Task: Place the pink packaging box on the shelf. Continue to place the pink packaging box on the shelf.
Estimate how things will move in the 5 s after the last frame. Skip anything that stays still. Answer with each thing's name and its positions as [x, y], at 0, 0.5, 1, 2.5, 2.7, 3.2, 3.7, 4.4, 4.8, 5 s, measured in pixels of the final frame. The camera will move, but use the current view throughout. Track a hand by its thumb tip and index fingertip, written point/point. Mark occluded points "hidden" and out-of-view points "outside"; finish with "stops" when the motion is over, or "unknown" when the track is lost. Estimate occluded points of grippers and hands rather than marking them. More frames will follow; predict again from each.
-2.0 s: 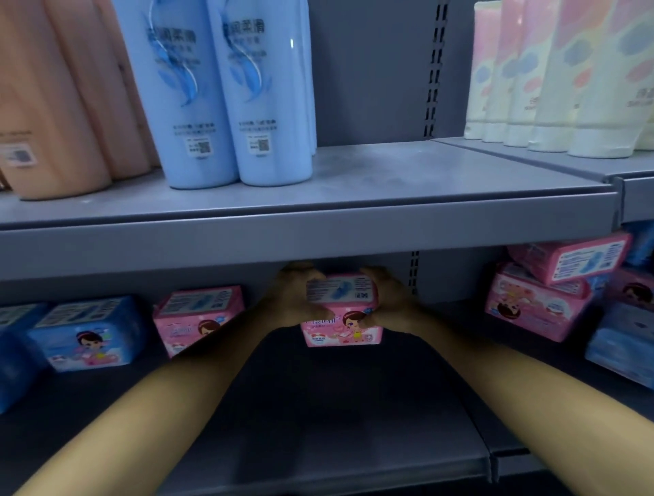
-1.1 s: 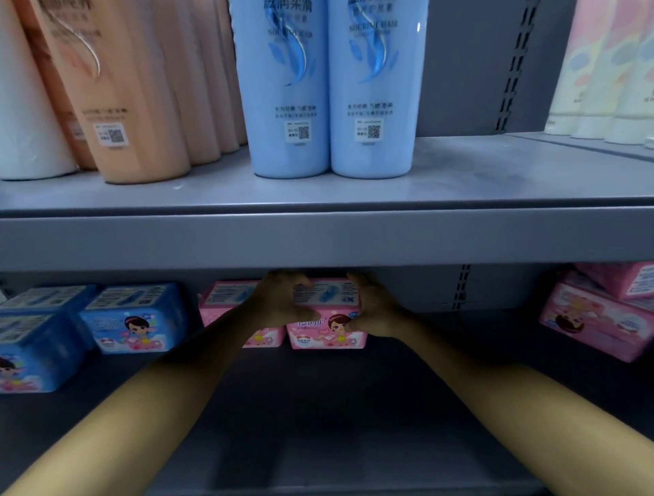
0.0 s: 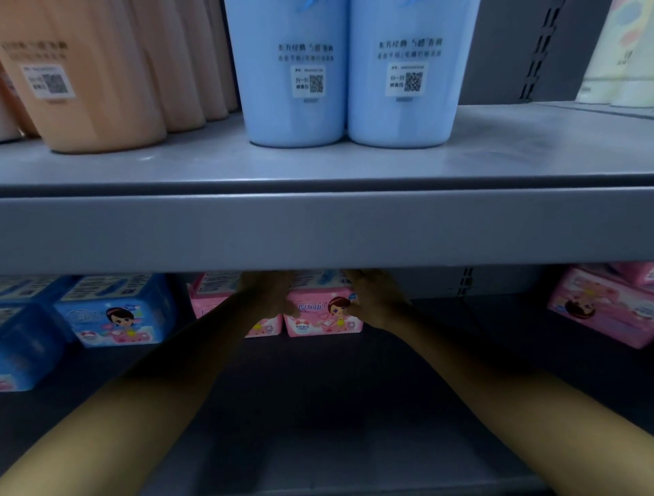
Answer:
pink cartoon-printed pack: [636, 273] [636, 273] [636, 273] [636, 273] [636, 273] [636, 273] [636, 273] [653, 244] outside [652, 259]
right hand: [338, 307]/[339, 262] [344, 311]/[343, 264] [343, 306]/[345, 261] [341, 313]/[351, 253] [353, 316]/[370, 251] [442, 346]/[460, 290] [611, 362]/[631, 316] outside outside outside

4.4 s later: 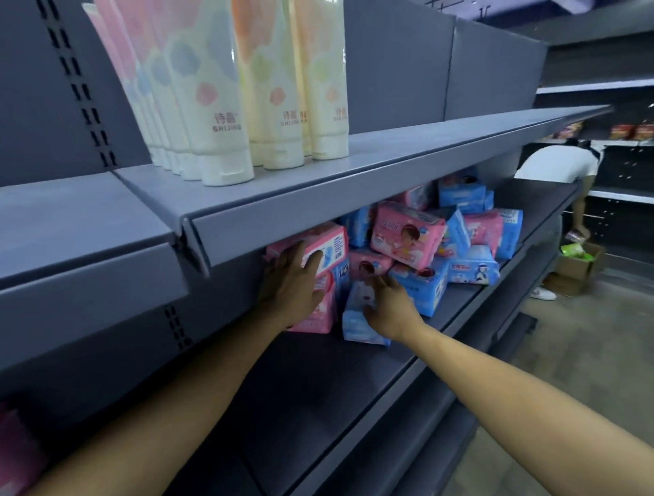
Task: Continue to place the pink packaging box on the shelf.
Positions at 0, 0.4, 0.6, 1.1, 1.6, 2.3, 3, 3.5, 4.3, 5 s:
pink cartoon-printed pack: [313, 248] [321, 254] [320, 258] [305, 265] [303, 256] [267, 282] [216, 354] [185, 350] [194, 427] outside
left hand: [322, 287]/[316, 246] [321, 240]/[300, 233] [313, 235]/[297, 244] [293, 236]/[288, 243] [304, 240]/[289, 242] [270, 304]/[240, 276] [207, 405]/[116, 342] [192, 422]/[154, 387] outside/[78, 493] outside
right hand: [367, 304]/[369, 276] [368, 266]/[375, 247] [358, 255]/[369, 233] [326, 231]/[335, 221] [334, 223]/[338, 227] [299, 250]/[305, 248] [219, 376]/[226, 327] [202, 360]/[219, 296] [210, 416]/[205, 445] outside

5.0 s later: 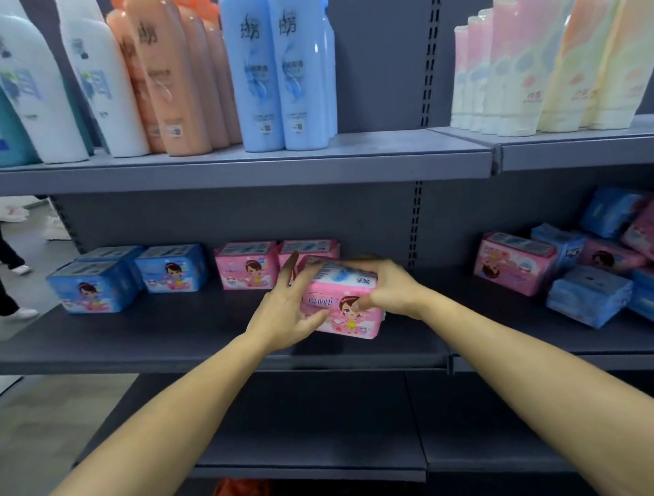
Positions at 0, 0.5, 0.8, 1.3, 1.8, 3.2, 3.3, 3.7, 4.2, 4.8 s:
pink cartoon-printed pack: [341, 300] [266, 310] [246, 307] [244, 301] [248, 293] [250, 289] [250, 289] [253, 290] [251, 289] [248, 285]
left hand: [332, 309]/[320, 260] [244, 323]/[235, 274] [225, 314]/[213, 271] [220, 306]/[214, 273] [220, 301]/[224, 270] [227, 291]/[228, 248] [227, 290]/[231, 248] [224, 296]/[232, 251] [224, 294]/[230, 249] [227, 297]/[228, 247]
right hand: [351, 313]/[339, 265] [264, 321]/[263, 273] [245, 309]/[242, 273] [240, 304]/[249, 262] [241, 295]/[254, 261] [244, 283]/[253, 247] [243, 284]/[252, 248] [250, 292]/[249, 250] [251, 288]/[249, 248] [255, 292]/[261, 246]

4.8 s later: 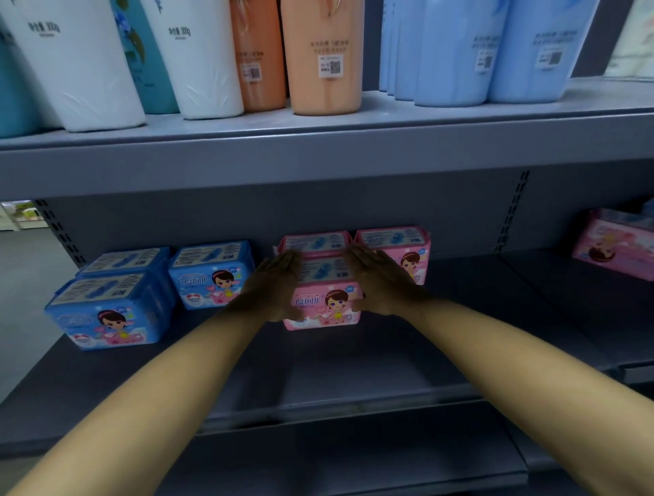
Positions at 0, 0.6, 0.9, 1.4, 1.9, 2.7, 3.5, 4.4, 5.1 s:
pink cartoon-printed pack: [616, 243] [616, 243] [616, 243] [616, 243] [616, 243] [610, 249] [606, 250] [604, 252] [594, 231]
left hand: [307, 312]/[297, 245] [405, 315]/[397, 244] [506, 319]/[501, 248] [640, 335]/[632, 266] outside/[630, 224] [595, 235]/[619, 200] [609, 235]/[623, 211] [607, 243]/[625, 218] [626, 223]/[596, 223]
right hand: [346, 303]/[344, 243] [420, 316]/[430, 251] [509, 324]/[522, 256] outside outside outside outside outside [653, 244]/outside

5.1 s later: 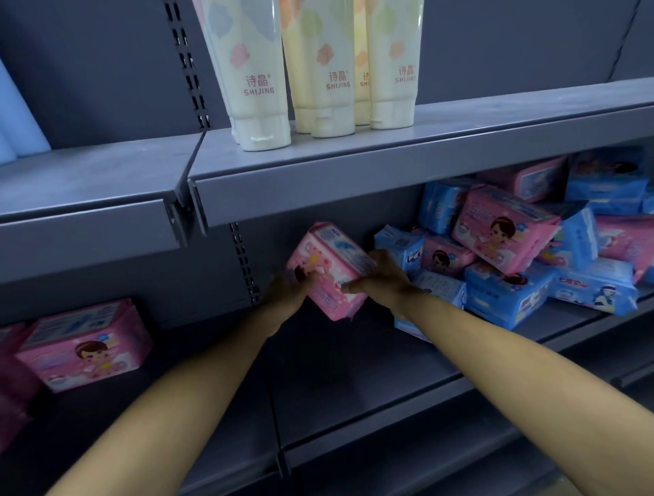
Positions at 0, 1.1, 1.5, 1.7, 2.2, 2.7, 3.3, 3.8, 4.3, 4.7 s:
pink cartoon-printed pack: [331, 271] [293, 298] [260, 310] [230, 311] [129, 373] [74, 424] [71, 405] [65, 397] [67, 391] [70, 389]
left hand: [318, 270]/[307, 270] [249, 289]/[265, 306] [243, 323]/[247, 319] [226, 348]/[229, 330] [115, 401]/[114, 372] [20, 458]/outside [8, 426]/[8, 381] [2, 417]/[1, 375] [6, 411]/[4, 372] [8, 411]/[6, 375]
right hand: [341, 290]/[362, 257] [335, 304]/[316, 246] [274, 277]/[282, 245] [230, 280]/[239, 260] [102, 391]/[110, 303] [56, 450]/[12, 378] [53, 420]/[66, 355] [61, 404]/[67, 343] [70, 395]/[72, 339] [70, 392]/[74, 336]

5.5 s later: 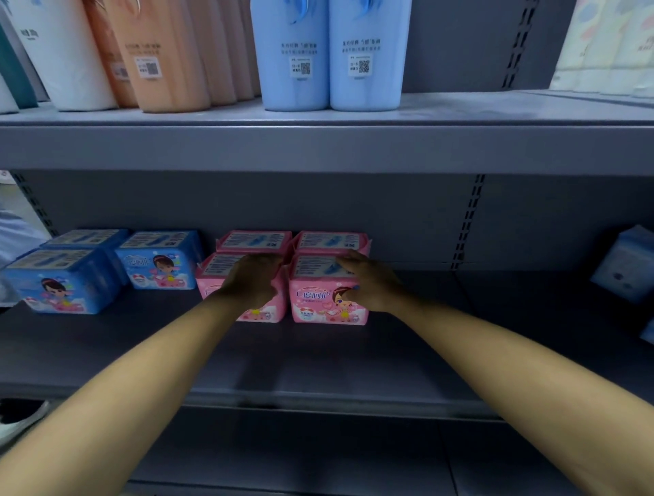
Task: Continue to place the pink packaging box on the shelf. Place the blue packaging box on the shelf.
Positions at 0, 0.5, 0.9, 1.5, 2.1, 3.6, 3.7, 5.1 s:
pink cartoon-printed pack: [328, 290] [329, 291] [330, 289] [330, 290] [329, 291] [382, 294] stops
light blue pack: [648, 331] [648, 331] [648, 331] [648, 331] [648, 331] [646, 323] [642, 325] [562, 300]
left hand: [272, 287]/[282, 258] [312, 296]/[309, 254] [312, 293]/[309, 258] [311, 307]/[318, 250] [314, 304]/[318, 246] outside/[619, 284] outside/[626, 287] [630, 294]/[627, 293]
right hand: [339, 294]/[337, 251] [340, 298]/[342, 251] [347, 303]/[346, 250] [339, 301]/[335, 246] [337, 300]/[335, 246] outside outside [644, 305]/outside

